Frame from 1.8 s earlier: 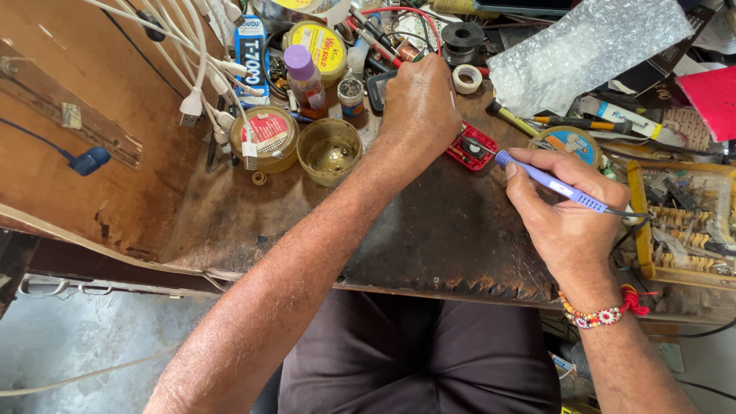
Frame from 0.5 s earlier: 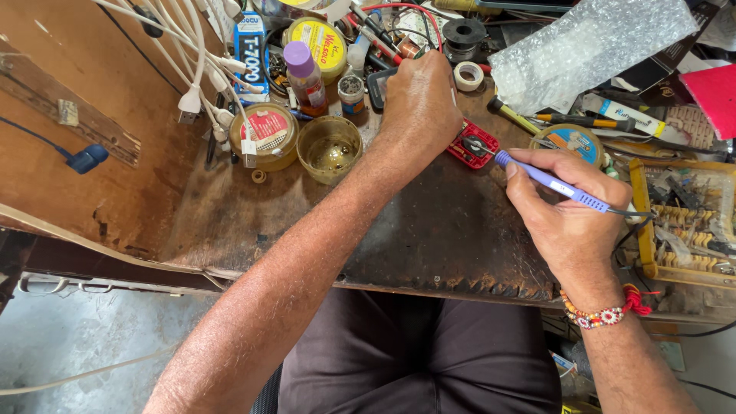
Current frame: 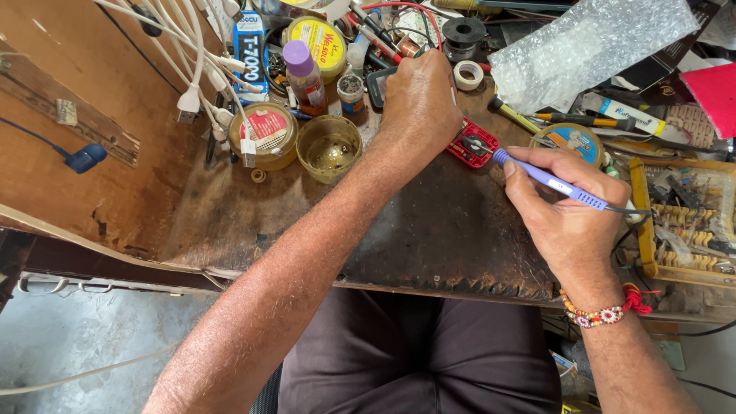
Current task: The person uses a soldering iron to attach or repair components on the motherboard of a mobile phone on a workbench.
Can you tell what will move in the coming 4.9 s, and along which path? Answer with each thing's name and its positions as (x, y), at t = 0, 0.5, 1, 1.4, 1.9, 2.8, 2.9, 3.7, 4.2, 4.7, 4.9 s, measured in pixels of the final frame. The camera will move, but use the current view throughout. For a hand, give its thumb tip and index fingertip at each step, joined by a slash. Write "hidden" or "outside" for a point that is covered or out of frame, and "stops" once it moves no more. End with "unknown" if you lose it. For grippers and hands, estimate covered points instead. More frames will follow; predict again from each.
purple-handled soldering iron: (550, 181) (552, 183) (570, 174) (571, 174) (584, 170) (561, 171) (559, 173) (557, 173) (593, 105) (641, 15) (597, 51)
opened red mobile phone: (465, 139) (465, 139) (465, 139) (465, 139) (461, 132) (465, 118) (463, 119) (462, 114) (463, 109) (459, 112) (463, 121)
left hand: (448, 87)/(443, 82) (448, 90)/(443, 85) (443, 90)/(441, 88) (452, 100)/(437, 91) (431, 131)/(465, 103) (450, 142)/(462, 95) (452, 142)/(462, 95) (451, 140)/(456, 90) (452, 135)/(452, 86) (457, 136)/(456, 89) (479, 138)/(471, 93)
right hand: (512, 164)/(515, 148) (512, 165)/(515, 152) (531, 154)/(536, 147) (536, 154)/(539, 142) (549, 149)/(545, 135) (518, 151)/(525, 138) (516, 151)/(526, 137) (514, 154)/(523, 140) outside outside (575, 8)/outside

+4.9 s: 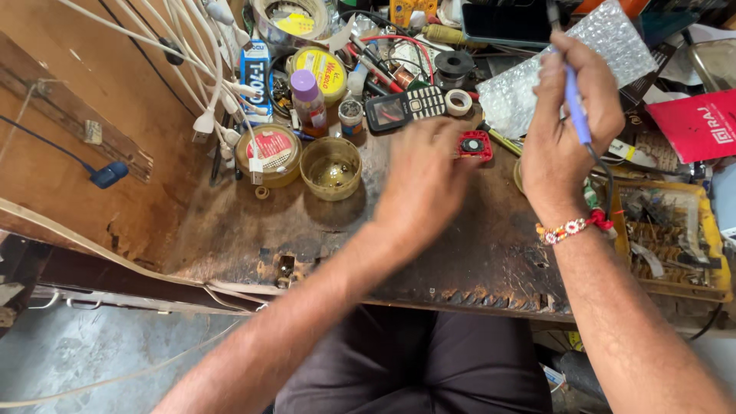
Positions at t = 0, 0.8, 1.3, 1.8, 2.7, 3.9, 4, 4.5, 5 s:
purple-handled soldering iron: (573, 92) (629, 84) (547, 169) (545, 187) (550, 186) (536, 191) (535, 191) stops
opened red mobile phone: (466, 146) (466, 146) (452, 149) (445, 143) stops
left hand: (471, 163)/(464, 124) (622, 256)/(561, 239) (444, 165)/(449, 121) (438, 162)/(436, 112) (446, 149)/(449, 117) (444, 137)/(446, 120) stops
right hand: (553, 56)/(552, 44) (637, 40)/(599, 37) (518, 149)/(509, 136) (505, 168)/(504, 162) (511, 165)/(513, 161) (496, 172)/(501, 162) stops

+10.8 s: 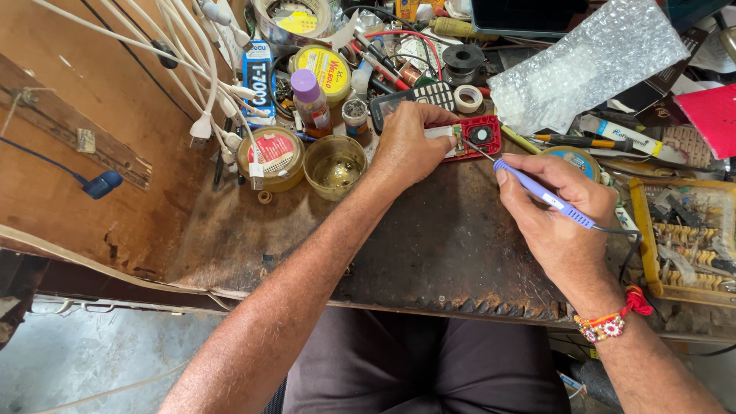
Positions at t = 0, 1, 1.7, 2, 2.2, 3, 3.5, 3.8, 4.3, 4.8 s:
purple-handled soldering iron: (544, 193) (545, 193) (569, 186) (559, 189) (552, 190) stops
right hand: (502, 173)/(506, 158) (503, 170)/(507, 156) (531, 161)/(527, 151) (521, 167)/(526, 150) (514, 170)/(518, 156) (508, 175)/(515, 158) stops

